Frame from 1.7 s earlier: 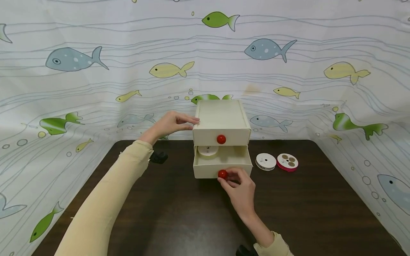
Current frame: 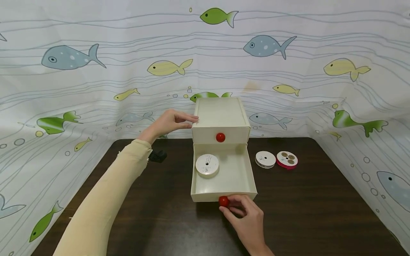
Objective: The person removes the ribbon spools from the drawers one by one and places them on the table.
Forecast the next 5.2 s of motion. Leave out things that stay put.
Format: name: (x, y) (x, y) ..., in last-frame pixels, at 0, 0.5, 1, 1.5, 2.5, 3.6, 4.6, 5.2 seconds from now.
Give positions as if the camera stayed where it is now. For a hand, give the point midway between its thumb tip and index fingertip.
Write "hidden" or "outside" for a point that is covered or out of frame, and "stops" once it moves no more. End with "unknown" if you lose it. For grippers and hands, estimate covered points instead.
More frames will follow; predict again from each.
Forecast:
white spool of cream ribbon: (207, 166) (207, 166) (207, 166) (207, 166) (207, 166) (209, 164) (226, 154) (241, 144)
right hand: (220, 206) (230, 190) (224, 162) (208, 151) (199, 168) (200, 169) (209, 162) (225, 151)

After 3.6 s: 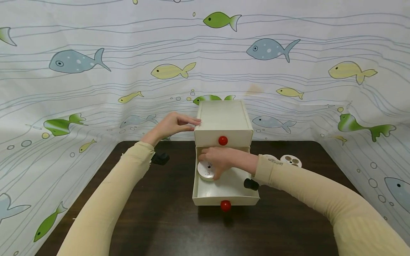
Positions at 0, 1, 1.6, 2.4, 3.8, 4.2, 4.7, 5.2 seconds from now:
white spool of cream ribbon: (209, 169) (218, 160) (234, 150) (268, 137) (278, 171) (277, 178) (275, 182) (275, 182)
right hand: (202, 172) (211, 165) (227, 155) (261, 139) (273, 174) (271, 180) (268, 183) (268, 183)

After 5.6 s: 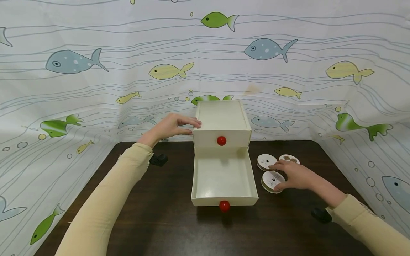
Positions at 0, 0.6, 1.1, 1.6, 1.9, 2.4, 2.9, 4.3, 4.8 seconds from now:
cream middle drawer with red knob: (224, 185) (224, 185) (224, 185) (224, 185) (224, 185) (224, 185) (224, 185) (221, 161) (221, 157)
right hand: (270, 180) (265, 169) (251, 179) (235, 208) (230, 215) (226, 213) (226, 211) (220, 170) (220, 163)

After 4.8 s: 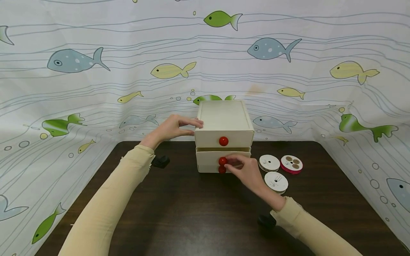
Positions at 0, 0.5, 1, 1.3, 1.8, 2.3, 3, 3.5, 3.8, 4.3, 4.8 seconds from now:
right hand: (222, 164) (222, 159) (222, 159) (225, 163) (223, 171) (219, 171) (219, 169) (219, 169) (219, 169) (219, 170) (220, 178)

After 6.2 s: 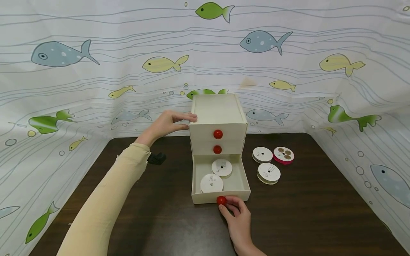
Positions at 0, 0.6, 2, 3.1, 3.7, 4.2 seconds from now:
right hand: (219, 203) (221, 203) (217, 163) (205, 189) stops

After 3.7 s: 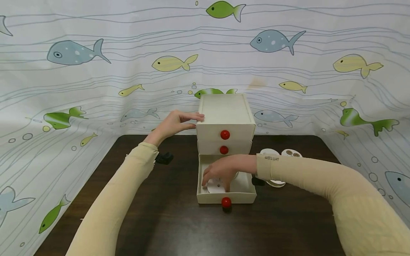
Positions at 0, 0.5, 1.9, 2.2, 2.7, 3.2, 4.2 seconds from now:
white spool of pale pink ribbon: (217, 185) (216, 184) (215, 178) (214, 178) (213, 180) (217, 178) (243, 170)
right hand: (212, 193) (211, 192) (210, 182) (209, 184) (207, 185) (211, 183) (238, 176)

